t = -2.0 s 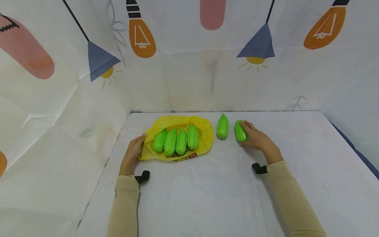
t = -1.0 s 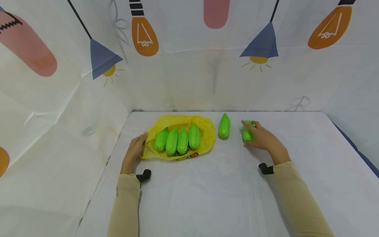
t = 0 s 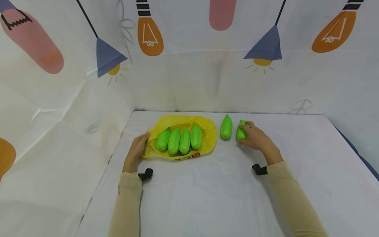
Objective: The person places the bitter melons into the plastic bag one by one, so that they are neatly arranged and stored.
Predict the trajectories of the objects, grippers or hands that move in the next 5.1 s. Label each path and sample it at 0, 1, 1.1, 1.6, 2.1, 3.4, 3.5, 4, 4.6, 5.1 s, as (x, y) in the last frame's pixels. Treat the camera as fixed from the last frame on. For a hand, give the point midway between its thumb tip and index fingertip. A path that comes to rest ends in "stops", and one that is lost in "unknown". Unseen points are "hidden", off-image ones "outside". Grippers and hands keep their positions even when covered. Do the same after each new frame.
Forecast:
green bitter melon: (242, 130) (198, 112) (190, 115) (170, 133) (170, 135) (164, 138) stops
right hand: (240, 134) (196, 116) (187, 119) (166, 137) (165, 139) (164, 140) (169, 137) (214, 123) (225, 132) (226, 131)

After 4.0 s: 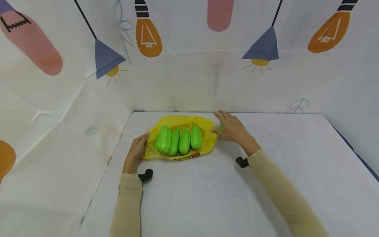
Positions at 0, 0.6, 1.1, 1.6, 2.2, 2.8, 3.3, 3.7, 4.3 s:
green bitter melon: (222, 128) (225, 127) (226, 127) (227, 127) (231, 127) (231, 126) (221, 114) (200, 108) (185, 115)
right hand: (214, 123) (224, 131) (226, 131) (227, 130) (230, 130) (232, 129) (221, 117) (199, 113) (183, 119)

